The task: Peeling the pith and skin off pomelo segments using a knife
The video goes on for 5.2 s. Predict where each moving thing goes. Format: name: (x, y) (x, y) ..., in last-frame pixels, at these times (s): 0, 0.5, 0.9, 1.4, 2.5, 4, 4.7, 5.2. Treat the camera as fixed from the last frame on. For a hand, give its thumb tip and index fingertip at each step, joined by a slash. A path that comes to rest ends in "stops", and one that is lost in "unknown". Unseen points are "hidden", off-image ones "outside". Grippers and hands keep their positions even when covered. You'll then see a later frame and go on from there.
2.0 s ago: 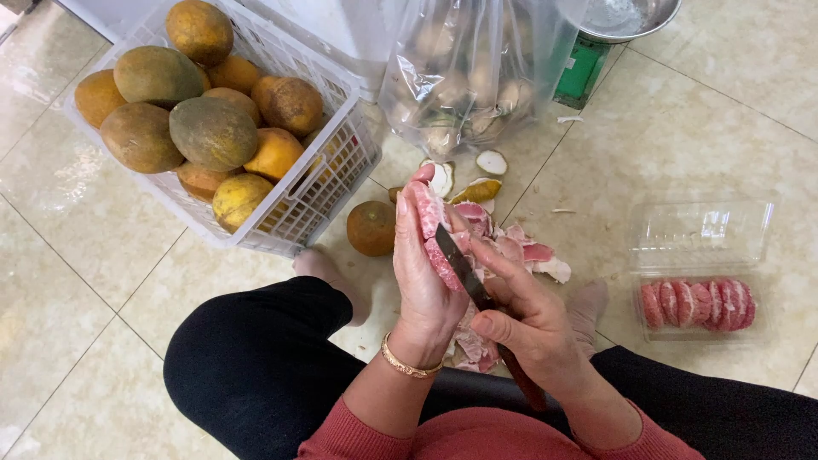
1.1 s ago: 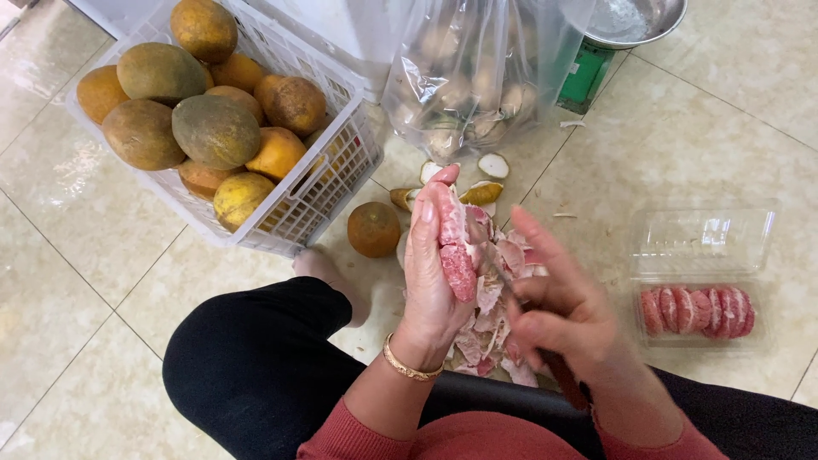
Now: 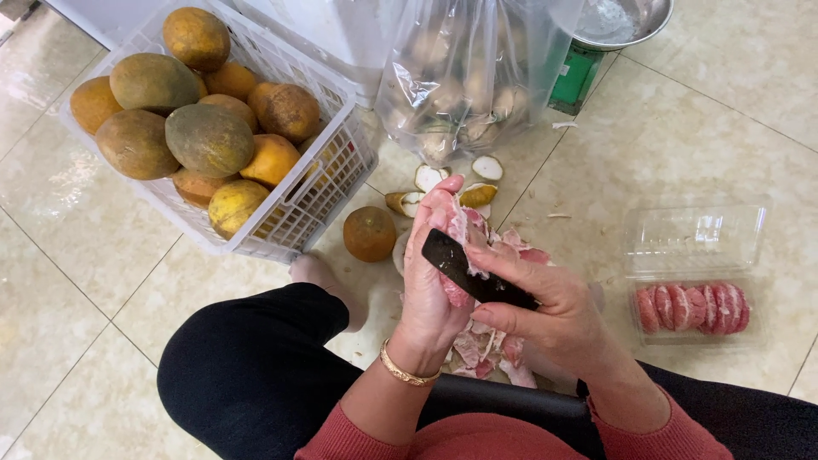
knife with a dark blade and wooden handle: (521, 299) (601, 287) (567, 341) (514, 318) (509, 299) (580, 306) (524, 318) (523, 320)
pink pomelo segment: (456, 253) (451, 252) (459, 246) (458, 234) (464, 234) (468, 260) (482, 257) (482, 265)
left hand: (441, 216)/(455, 199) (434, 211)/(472, 182) (421, 211)/(474, 200) (416, 207)/(468, 214) (452, 236)/(465, 220) (443, 225)/(478, 243) (469, 239)/(482, 244) (477, 250)/(488, 256)
right hand: (483, 323)/(472, 259) (597, 304)/(586, 196) (572, 344)/(542, 291) (493, 337)/(490, 245) (476, 311)/(475, 251) (589, 289)/(558, 240) (504, 340)/(490, 259) (499, 338)/(490, 261)

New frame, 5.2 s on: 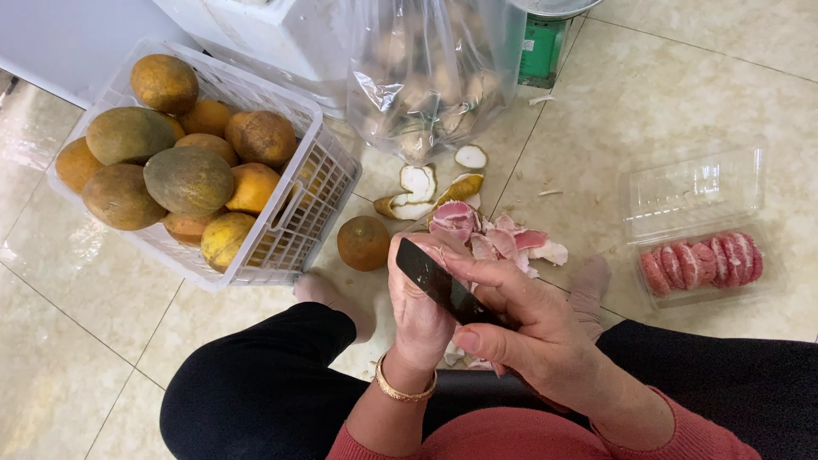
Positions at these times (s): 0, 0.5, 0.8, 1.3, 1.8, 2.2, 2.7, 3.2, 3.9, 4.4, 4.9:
knife with a dark blade and wooden handle: (483, 319) (515, 316) (536, 308) (547, 315) (526, 362) (478, 333) (477, 334) (494, 347) (514, 335) (513, 339) (517, 353)
pink pomelo segment: (440, 271) (443, 279) (449, 285) (423, 270) (417, 266) (432, 265) (412, 284) (435, 305) (455, 289) (443, 283) (407, 277)
left hand: (428, 257)/(446, 260) (414, 246)/(448, 249) (429, 250)/(456, 273) (401, 235)/(433, 242) (375, 242)/(419, 252) (385, 254)/(424, 251) (400, 284)/(430, 271) (430, 309)/(464, 300) (428, 301)/(442, 279) (412, 271)/(440, 269) (334, 257)/(406, 258)
right hand: (462, 341)/(444, 266) (518, 299)/(478, 266) (549, 277)/(503, 254) (554, 304)/(523, 253) (502, 333)/(471, 263) (461, 340)/(439, 258) (467, 352)/(449, 286) (484, 375)/(448, 289) (526, 321)/(479, 284) (516, 316)/(460, 282) (501, 363)/(493, 246)

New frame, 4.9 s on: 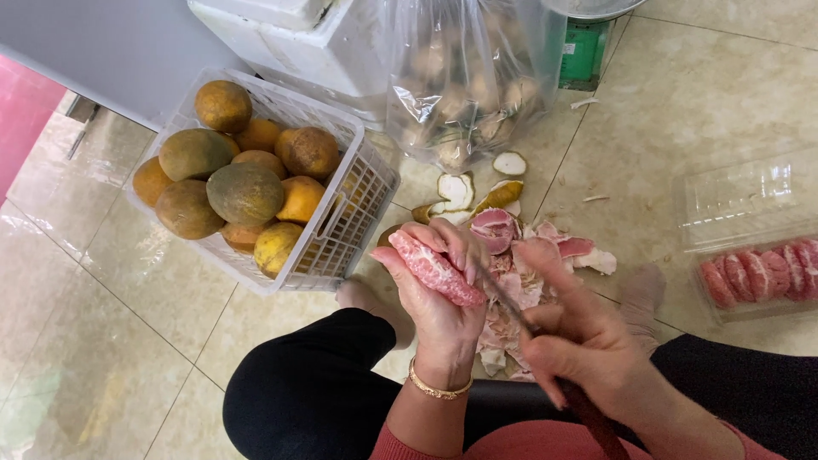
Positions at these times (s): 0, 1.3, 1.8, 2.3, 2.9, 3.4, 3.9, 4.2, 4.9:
knife with a dark blade and wooden handle: (543, 348) (568, 284) (527, 325) (527, 325) (527, 325) (527, 325) (514, 318) (519, 308) (570, 293)
pink pomelo segment: (436, 268) (418, 257) (451, 244) (576, 253) (731, 278) (713, 270) (726, 283) stops
left hand: (369, 250)/(436, 252) (363, 237)/(425, 231) (428, 213)/(450, 227) (516, 226)/(524, 237) (560, 252)/(560, 244) (519, 246)/(518, 236) (421, 252)/(417, 247) (440, 256)/(435, 252) (452, 320)/(446, 313)
right hand: (528, 357)/(522, 244) (562, 248)/(562, 209) (507, 241)/(512, 226) (523, 257)/(523, 230) (689, 286)/(704, 270) (679, 282)/(685, 271) (514, 344)/(517, 293) (522, 332)/(534, 285) (571, 295)/(566, 292)

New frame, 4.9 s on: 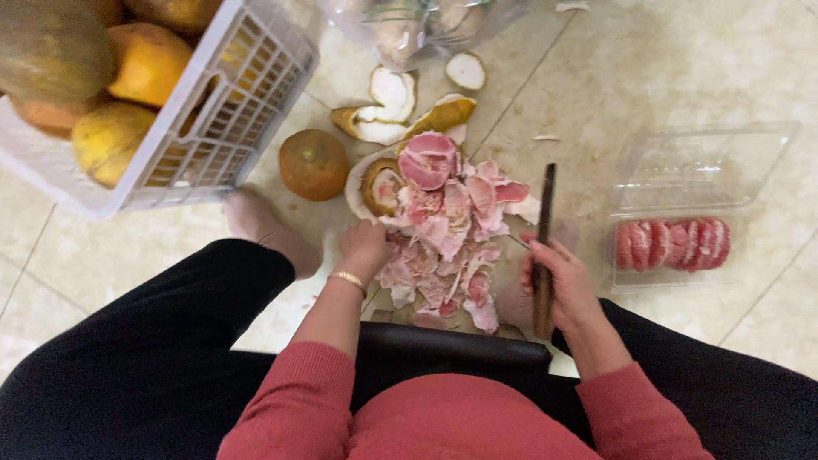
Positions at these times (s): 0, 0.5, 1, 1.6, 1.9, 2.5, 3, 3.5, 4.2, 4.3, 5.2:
knife with a dark blade and wooden handle: (544, 253) (540, 237) (559, 322) outside outside outside outside (521, 415) (515, 444) (527, 434) outside
pink pomelo segment with pale membrane: hidden (388, 234) (392, 198) (407, 226) (394, 234) (397, 243) (415, 225) (450, 211) (442, 226) (450, 232) (481, 242)
left hand: (391, 248)/(383, 239) (398, 244)/(382, 236) (362, 156)/(403, 146) (361, 172)/(423, 172) (340, 188)/(394, 164) (322, 199)/(390, 174) (355, 171)/(423, 161) (458, 229)/(421, 125) (448, 244)/(431, 137) (449, 251)/(441, 137) (490, 262)/(492, 182)
right hand: (534, 244)/(525, 237) (517, 239)/(522, 224) (514, 293)/(539, 208) (498, 392)/(504, 260) (434, 390)/(420, 265) (462, 349)/(432, 263) (479, 331)/(453, 253) (538, 297)/(519, 228) (516, 311)/(513, 231) (529, 304)/(528, 226) (490, 334)/(503, 216)

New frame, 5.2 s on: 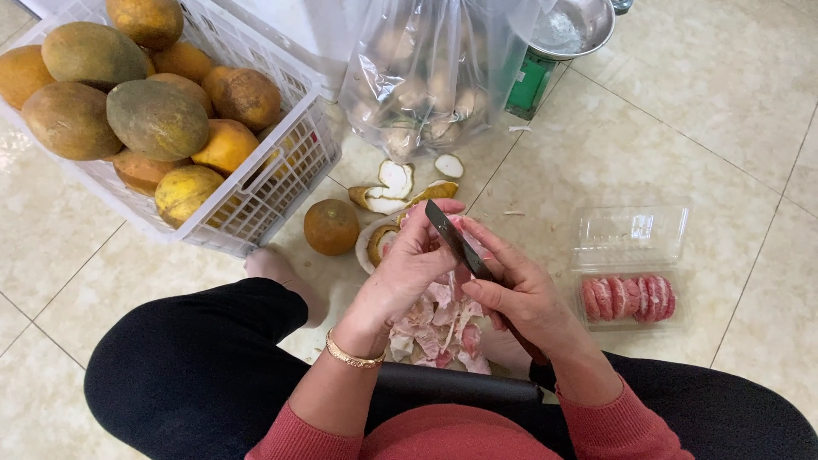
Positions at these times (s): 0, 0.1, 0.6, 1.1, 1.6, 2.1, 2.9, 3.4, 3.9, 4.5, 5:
knife with a dark blade and wooden handle: (487, 281) (486, 281) (500, 280) (504, 279) (517, 283) (476, 302) (496, 324) (489, 293) (504, 270) (504, 277) (505, 279)
pink pomelo segment with pale membrane: (458, 238) (458, 241) (456, 249) (461, 247) (446, 229) (430, 232) (416, 235) (434, 217) (457, 230) (462, 236) (462, 236)
left hand: (465, 247)/(462, 203) (464, 239)/(460, 211) (461, 255)/(468, 216) (461, 251)/(465, 217) (440, 219)/(433, 183) (414, 206)/(412, 185) (399, 203)/(413, 187) (412, 211)/(402, 206) (451, 229)/(446, 216) (462, 238)/(450, 210) (464, 239)/(449, 208)
right hand: (468, 291)/(470, 217) (466, 289)/(467, 218) (499, 266)/(479, 220) (507, 254)/(484, 218) (539, 262)/(490, 226) (463, 275)/(460, 225) (465, 273)/(468, 296) (504, 272)/(472, 231) (512, 250)/(482, 205) (511, 244)/(479, 209) (511, 247)/(475, 214)

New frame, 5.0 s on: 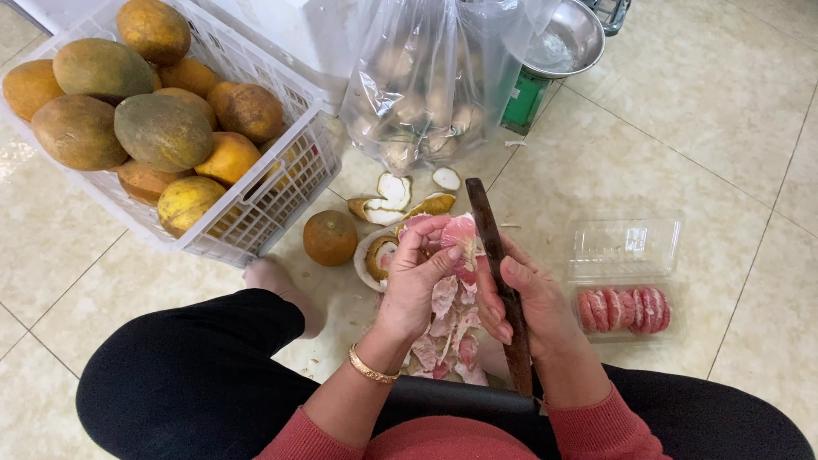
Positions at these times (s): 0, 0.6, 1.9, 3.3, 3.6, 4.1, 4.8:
knife with a dark blade and wooden handle: (504, 287) (505, 289) (496, 287) (470, 314) stops
pink pomelo segment with pale membrane: (461, 245) (460, 243) (445, 266) (428, 249) stops
left hand: (463, 248)/(448, 218) (461, 249)/(448, 216) (452, 256)/(448, 236) (389, 220)/(426, 213) (387, 216)/(427, 208) (381, 219)/(427, 214) (388, 220)/(423, 217)
right hand: (510, 257)/(475, 224) (510, 262)/(480, 223) (502, 259)/(472, 234) (468, 292)/(445, 252) (475, 297)/(444, 251) (471, 295)/(442, 261) (475, 292)/(443, 259)

